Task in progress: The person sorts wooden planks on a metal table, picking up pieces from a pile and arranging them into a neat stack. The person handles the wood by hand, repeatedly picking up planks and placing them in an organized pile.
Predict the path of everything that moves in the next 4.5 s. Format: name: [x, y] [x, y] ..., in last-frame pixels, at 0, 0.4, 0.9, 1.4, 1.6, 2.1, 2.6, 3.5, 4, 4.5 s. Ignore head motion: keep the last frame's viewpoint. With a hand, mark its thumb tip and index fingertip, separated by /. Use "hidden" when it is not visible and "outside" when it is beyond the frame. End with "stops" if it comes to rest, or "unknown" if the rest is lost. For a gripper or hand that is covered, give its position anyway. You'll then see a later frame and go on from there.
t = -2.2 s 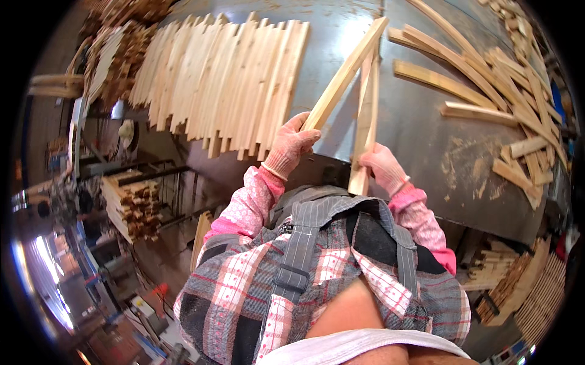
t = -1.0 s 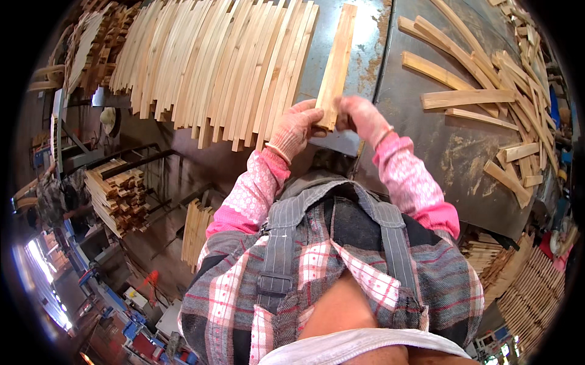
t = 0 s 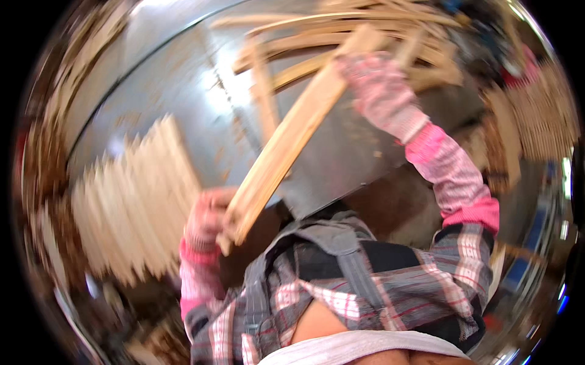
wide pale wooden plank: [297, 132] [355, 133] [481, 134] [452, 140] [457, 133] hidden hidden hidden hidden hidden
long wooden plank: [263, 96] [263, 96] [263, 96] [263, 96] [263, 96] [250, 77] [189, 38] [224, 69] [236, 98] [243, 104]
tan wooden plank: hidden hidden hidden [202, 70] [202, 70] [202, 70] [211, 51] [249, 114] [252, 127] [253, 126]
narrow pale wooden plank: [343, 61] [343, 61] [343, 61] [343, 61] [343, 61] [343, 61] [301, 9] [321, 64] [260, 120] [255, 123]
pale wooden plank: hidden hidden hidden [350, 30] [350, 30] [350, 30] [350, 30] [333, 58] [266, 109] [256, 114]
left hand: [228, 218]/[247, 195] [249, 113]/[282, 135] [397, 105]/[394, 113] [397, 124]/[388, 127] [357, 141]/[343, 143] [258, 148]/[237, 145] [193, 89]/[186, 80] [264, 133]/[247, 127] [270, 136]/[268, 138] [277, 127]/[236, 135]
right hand: [353, 89]/[337, 53] [419, 138]/[423, 126] [479, 151]/[478, 156] [449, 149]/[450, 151] [472, 138]/[474, 139] [350, 39]/[355, 27] [320, 34]/[327, 22] [330, 107]/[351, 82] [298, 139]/[285, 133] [288, 174]/[293, 154]

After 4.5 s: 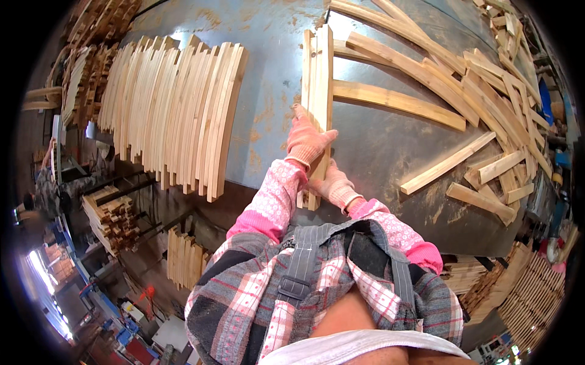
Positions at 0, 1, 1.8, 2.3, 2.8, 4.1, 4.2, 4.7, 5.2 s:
pale wooden plank: [326, 105] [254, 113] [222, 114] [162, 100] [156, 94] hidden hidden hidden hidden
thick wooden plank: hidden hidden outside outside outside [258, 16] [268, 21] [301, 33] [315, 86]
brownish wooden plank: hidden hidden outside outside outside outside outside [328, 22] [334, 79]
light wooden plank: hidden hidden outside outside outside outside [356, 13] [347, 27] [355, 80]
left hand: [332, 134]/[293, 108] [257, 140]/[255, 132] [187, 120]/[187, 117] [158, 135]/[152, 135] [295, 21]/[294, 25] [292, 57]/[292, 58] [302, 66]/[300, 66] [310, 92]/[302, 90] [345, 152]/[337, 136]
right hand: [306, 181]/[327, 164] [306, 171]/[311, 158] [327, 108]/[325, 88] [398, 47]/[414, 40] [352, 16]/[367, 4] [348, 32]/[360, 29] [366, 50]/[367, 48] [357, 86]/[376, 68] [358, 140]/[370, 125]

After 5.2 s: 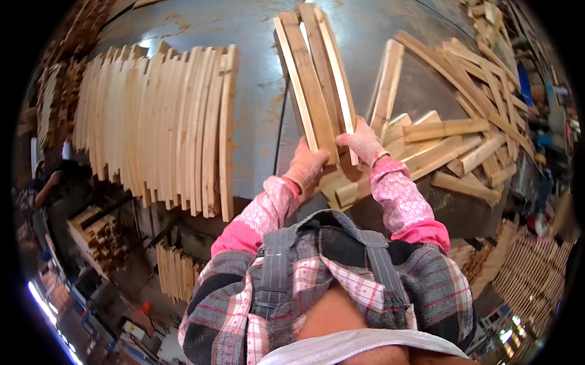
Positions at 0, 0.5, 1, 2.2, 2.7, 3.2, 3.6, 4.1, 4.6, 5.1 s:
thick wooden plank: [300, 89] [329, 90] [340, 127] [232, 138] hidden hidden hidden hidden hidden hidden
brownish wooden plank: [320, 82] [334, 99] [349, 125] [241, 142] hidden hidden hidden hidden hidden hidden
light wooden plank: [338, 80] [377, 88] [356, 120] [249, 141] hidden hidden hidden hidden hidden hidden
pinkish wooden plank: [387, 87] [387, 87] [387, 87] [408, 175] [436, 174] [434, 172] [439, 188] [426, 201] [390, 158] [271, 128]
slim wooden plank: hidden hidden hidden [336, 69] [324, 62] [389, 71] [395, 98] [313, 135] [272, 124] [250, 133]
flat tan wooden plank: hidden hidden hidden hidden [421, 107] [421, 107] [412, 118] [299, 142] [274, 127] [247, 135]
left hand: [330, 153]/[321, 137] [309, 173]/[296, 153] [331, 177]/[323, 171] [330, 163]/[330, 144] [292, 56]/[299, 42] [387, 95]/[374, 88] [394, 121]/[384, 106] [315, 162]/[301, 132] [274, 156]/[258, 129] [251, 154]/[246, 128]
right hand: [342, 140]/[353, 123] [344, 151]/[375, 126] [340, 165]/[338, 144] [404, 216]/[409, 199] [409, 186]/[421, 190] [405, 188]/[414, 187] [409, 208]/[414, 203] [411, 216]/[412, 208] [371, 196]/[378, 182] [249, 188]/[273, 167]

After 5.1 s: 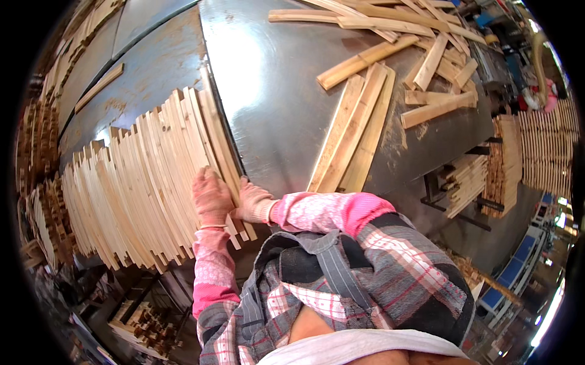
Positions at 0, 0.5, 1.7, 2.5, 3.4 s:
golden wooden plank: [352, 128] [352, 128] [247, 132] [224, 146] [224, 146]
yellowish wooden plank: [370, 132] [370, 132] [376, 118] [337, 141] [243, 117]
pinkish wooden plank: [224, 151] [225, 138] hidden hidden hidden
left hand: [223, 182]/[207, 163] [281, 177]/[262, 152] [270, 183]/[249, 170] [321, 169]/[299, 149] [279, 136]/[265, 122]
right hand: [236, 212]/[249, 184] [367, 170]/[379, 161] [341, 159]/[372, 135] [347, 180]/[343, 162] [365, 68]/[360, 55]

